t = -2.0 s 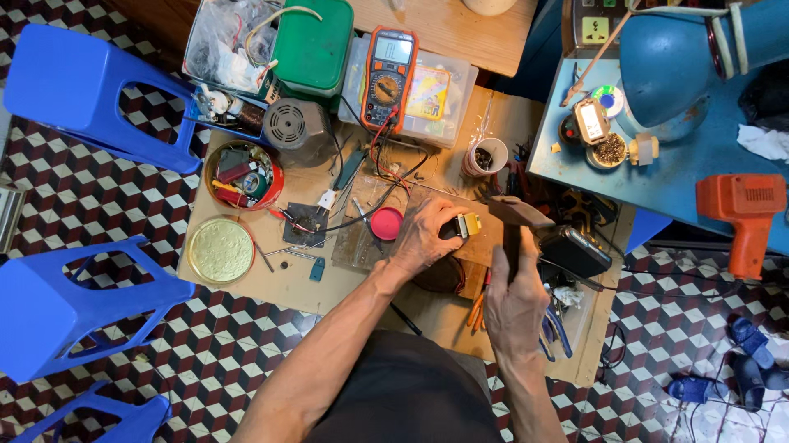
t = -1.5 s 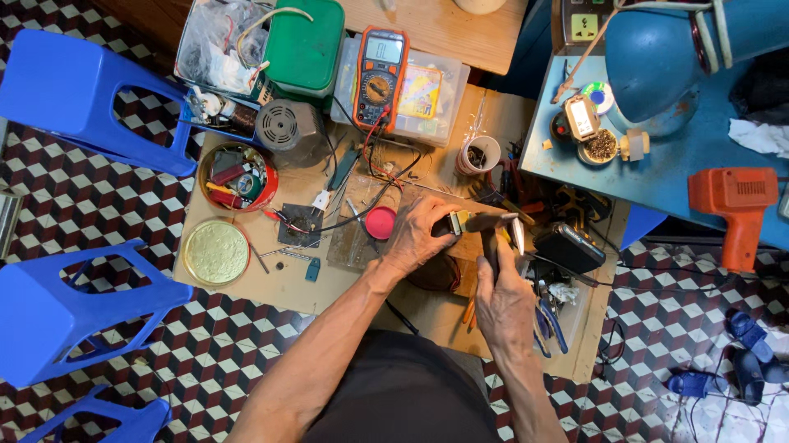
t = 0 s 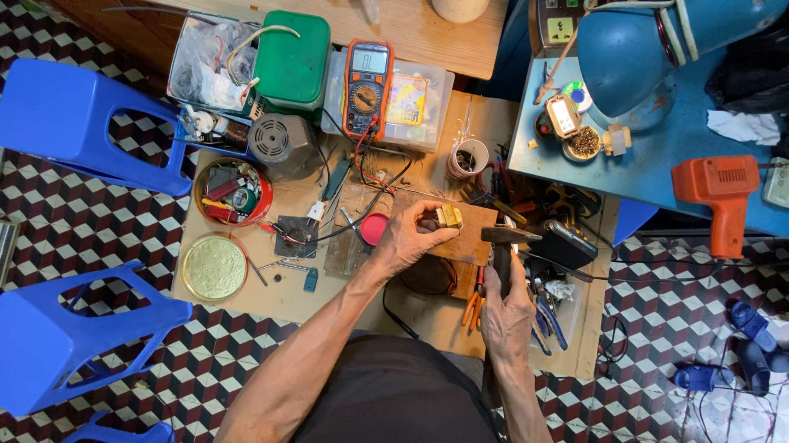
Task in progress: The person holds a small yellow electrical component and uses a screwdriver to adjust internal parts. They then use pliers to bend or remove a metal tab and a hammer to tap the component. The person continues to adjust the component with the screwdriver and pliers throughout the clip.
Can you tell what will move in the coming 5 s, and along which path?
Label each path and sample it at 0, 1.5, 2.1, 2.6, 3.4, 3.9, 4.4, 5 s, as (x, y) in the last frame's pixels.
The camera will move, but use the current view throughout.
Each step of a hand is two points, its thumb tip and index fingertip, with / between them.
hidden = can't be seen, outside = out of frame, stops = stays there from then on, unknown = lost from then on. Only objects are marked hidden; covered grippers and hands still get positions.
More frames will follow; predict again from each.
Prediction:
small yellow transformer: (448, 218) (444, 221) (440, 224) (445, 223) (452, 208) (464, 193) (469, 199) (473, 191)
hammer with dark wooden handle: (503, 261) (488, 230) (476, 245) (510, 273) (500, 265) (549, 254) (507, 241) (531, 261)
left hand: (453, 232)/(445, 207) (440, 237)/(435, 208) (441, 235)/(436, 207) (448, 229)/(438, 207) (454, 215)/(440, 199) (448, 182)/(457, 194) (457, 189)/(468, 202) (456, 180)/(460, 201)
right hand: (489, 271)/(503, 251) (472, 242)/(490, 213) (466, 256)/(475, 227) (501, 285)/(515, 264) (492, 273)/(502, 252) (524, 252)/(532, 234) (504, 246)/(510, 233) (515, 255)/(520, 250)

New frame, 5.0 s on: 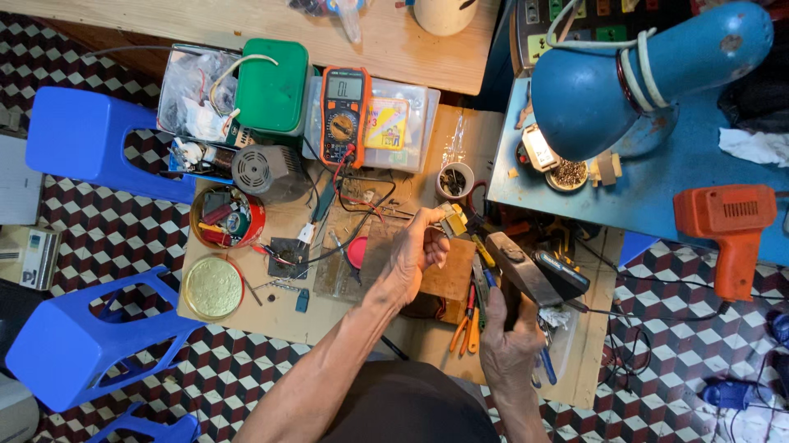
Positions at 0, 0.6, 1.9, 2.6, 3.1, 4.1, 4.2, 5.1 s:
small yellow transformer: (454, 220) (479, 207) (445, 203) (400, 262) (401, 264) (418, 258) (418, 258) (410, 255)
hammer with dark wooden handle: (514, 295) (518, 285) (536, 346) (553, 371) (555, 366) (560, 348) (559, 342) (588, 394)
left hand: (435, 210)/(442, 229) (460, 192)/(482, 193) (449, 220)/(438, 180) (404, 274)/(399, 239) (406, 283)/(399, 239) (360, 301)/(359, 279) (335, 298)/(338, 296) (401, 273)/(391, 233)
right hand: (494, 291)/(502, 283) (510, 284)/(499, 292) (527, 342)/(543, 332) (528, 324)/(539, 316) (475, 273)/(479, 268) (566, 367)/(572, 364) (561, 363)/(564, 368) (565, 389)/(561, 402)

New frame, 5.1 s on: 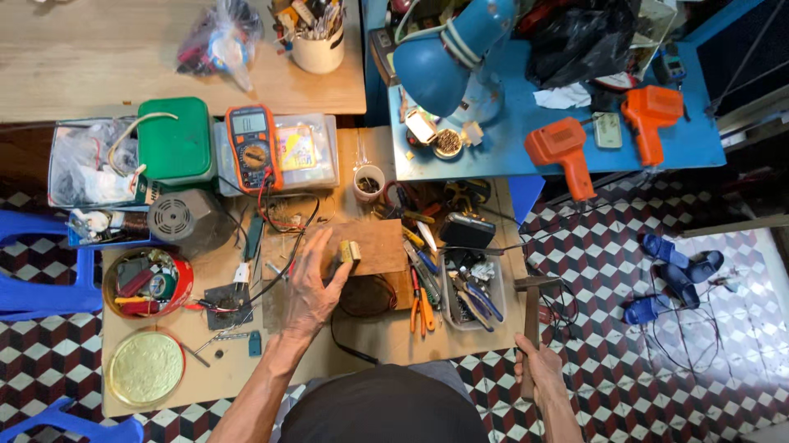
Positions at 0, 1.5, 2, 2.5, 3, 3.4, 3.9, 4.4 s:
hammer with dark wooden handle: (531, 322) (508, 293) stops
orange-handled knife: (425, 302) (425, 302) (425, 302) (425, 302) (462, 313) (499, 325) (408, 238) (421, 249)
blue-handled pliers: (473, 297) (474, 294) (457, 306) stops
left hand: (345, 263)/(325, 230) (358, 275)/(328, 226) (355, 262)/(348, 231) (353, 266)/(350, 233) (356, 268)/(346, 228) (352, 268)/(345, 239) (359, 263)/(343, 228) (363, 256)/(347, 230)
right hand: (514, 328)/(516, 341) (476, 321)/(482, 301) (441, 350)/(443, 341) (419, 300)/(429, 309) (449, 293)/(457, 300) (510, 279)/(518, 278) (409, 231)/(417, 222) (409, 254)/(411, 245)

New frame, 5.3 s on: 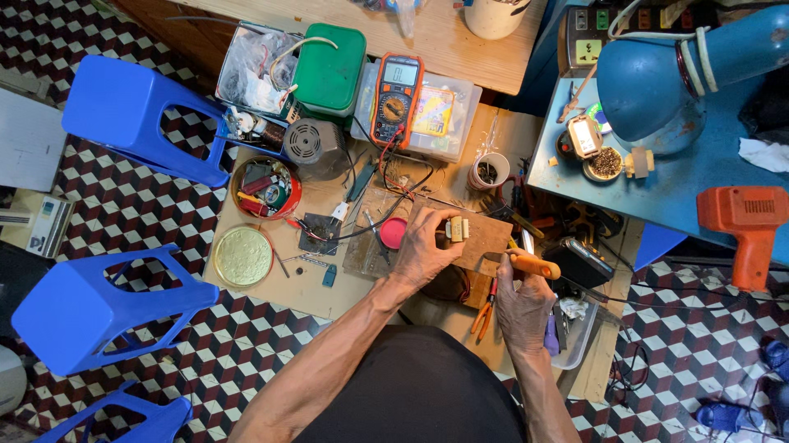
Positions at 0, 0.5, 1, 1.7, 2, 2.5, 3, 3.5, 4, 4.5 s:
small yellow transformer: (456, 229) (462, 234) (463, 240) (476, 243) (494, 245) (495, 247) (488, 229) (483, 226) (484, 226) (464, 227)
orange-handled knife: (520, 261) (525, 260) (552, 247) (544, 256) (534, 261) (531, 262) (610, 282) (548, 266) (528, 271) (533, 255)
left hand: (465, 241)/(458, 212) (470, 246)/(464, 217) (470, 256)/(477, 222) (495, 260)/(483, 229) (507, 262)/(499, 230) (513, 268)/(500, 235) (505, 245)/(489, 215) (503, 237)/(483, 211) (508, 240)/(485, 211) (476, 242)/(471, 216)
right hand: (505, 261)/(513, 254) (510, 257)/(513, 252) (532, 240)/(527, 236) (543, 248)/(532, 246) (535, 248)/(528, 246) (533, 253)/(530, 250) (583, 268)/(582, 259) (522, 247)/(532, 234) (507, 248)/(519, 235) (510, 245)/(510, 235)

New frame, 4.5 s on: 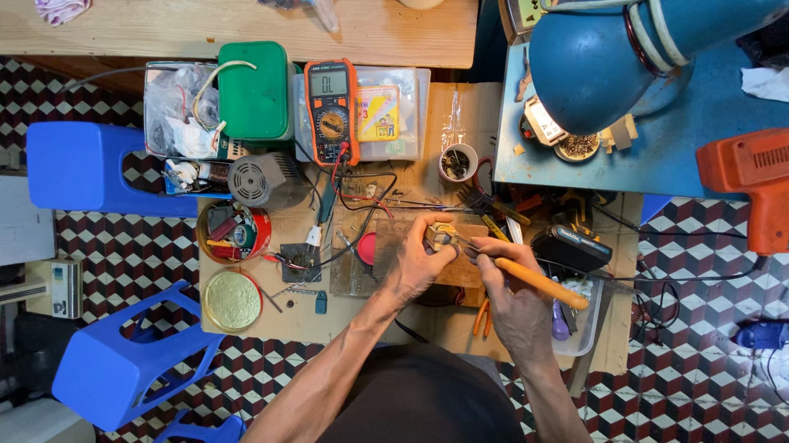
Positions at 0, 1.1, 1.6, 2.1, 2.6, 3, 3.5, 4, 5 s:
small yellow transformer: (440, 235) (423, 261) (423, 259) hidden hidden hidden hidden hidden hidden
hammer with dark wooden handle: (597, 330) (597, 330) (597, 330) (597, 330) (597, 330) (597, 330) (597, 330) (597, 330) (622, 320)
orange-handled knife: (512, 267) (506, 265) (507, 256) (514, 252) (514, 253) (516, 257) (520, 253) (518, 255) (515, 262)
left hand: (455, 249)/(445, 219) (430, 276)/(426, 245) (430, 274)/(423, 243) (468, 274)/(475, 243) (481, 268)/(493, 247) (484, 268)/(488, 251) (498, 258)/(501, 248) (503, 270)/(506, 248) (503, 272)/(505, 254)
right hand: (483, 261)/(482, 249) (490, 265)/(491, 253) (491, 254)/(487, 245) (490, 251)/(491, 238) (493, 257)/(497, 235) (589, 272)/(575, 253) (538, 249)/(547, 233) (539, 250)/(543, 238) (611, 315)/(633, 316)

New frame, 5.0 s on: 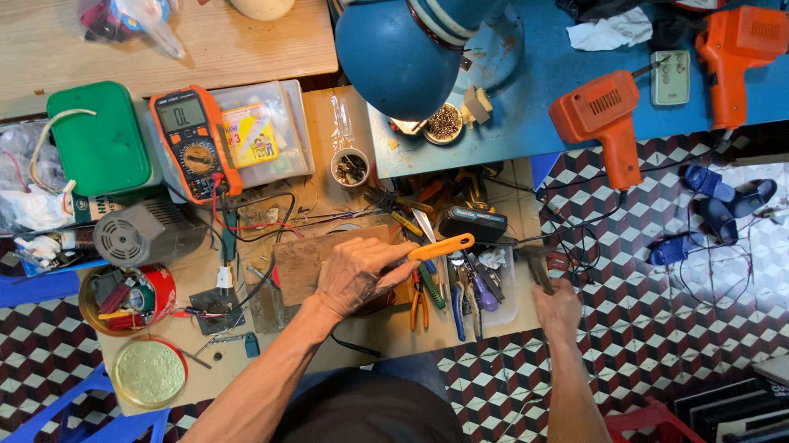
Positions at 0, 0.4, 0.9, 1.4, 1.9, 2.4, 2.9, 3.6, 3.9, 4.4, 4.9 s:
hammer with dark wooden handle: (542, 277) (528, 271) (504, 271) (516, 273) (483, 280) hidden hidden hidden hidden hidden hidden
orange-handled knife: (422, 252) (425, 254) (427, 257) (427, 257) (425, 257) (416, 250) (398, 276) (386, 277) (377, 273) (399, 275) (419, 286)
left hand: (413, 265)/(410, 247) (417, 266)/(413, 252) (415, 263)/(415, 252) (420, 262)/(416, 256) (425, 265)/(421, 252) (353, 289)/(342, 239) (355, 286)/(341, 250) (361, 283)/(341, 247) (363, 284)/(343, 249) (353, 269)/(307, 236) (337, 278)/(337, 243)
right hand: (531, 276)/(550, 270) (515, 276)/(520, 252) (503, 275)/(510, 262) (509, 283)/(520, 262) (473, 283)/(495, 262) (436, 236)/(430, 232) (392, 276)/(396, 271) (373, 274)/(384, 264) (363, 269)/(375, 259) (386, 278)/(392, 261) (415, 284)/(416, 272)

